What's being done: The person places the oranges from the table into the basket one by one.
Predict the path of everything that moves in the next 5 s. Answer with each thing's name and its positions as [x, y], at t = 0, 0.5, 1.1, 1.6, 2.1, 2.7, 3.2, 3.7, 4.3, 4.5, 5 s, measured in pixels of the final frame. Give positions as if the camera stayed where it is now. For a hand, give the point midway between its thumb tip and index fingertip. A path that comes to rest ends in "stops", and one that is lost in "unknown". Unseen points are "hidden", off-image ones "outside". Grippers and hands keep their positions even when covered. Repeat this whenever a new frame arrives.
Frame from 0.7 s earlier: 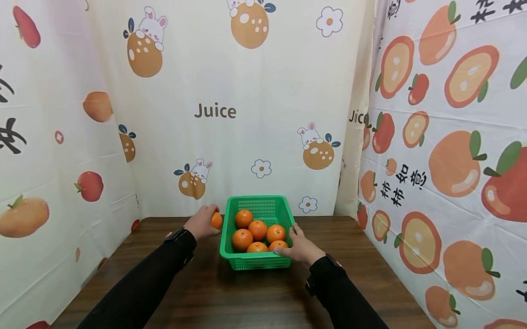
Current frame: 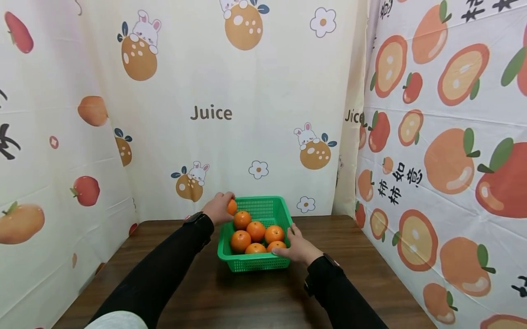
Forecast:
small orange: [231, 207] [247, 209] [255, 209] [263, 208] [264, 207] [267, 207] [268, 207] [268, 211] [271, 213] stops
left hand: [233, 211] [250, 212] [258, 213] [265, 212] [267, 211] [269, 211] [270, 211] [270, 214] [271, 214] [271, 215] [275, 219]

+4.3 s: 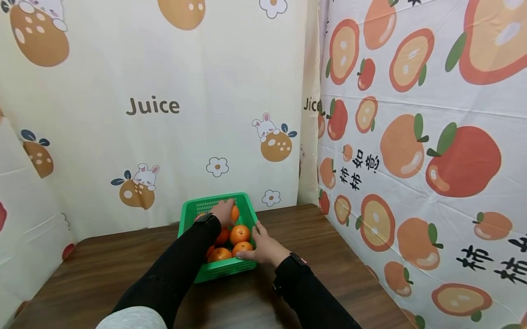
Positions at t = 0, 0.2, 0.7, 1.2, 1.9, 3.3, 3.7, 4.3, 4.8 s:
small orange: [233, 214] [233, 214] [234, 216] [237, 219] [235, 221] [232, 225] stops
left hand: [234, 214] [234, 215] [238, 219] [240, 220] [237, 221] [202, 245] [197, 247] stops

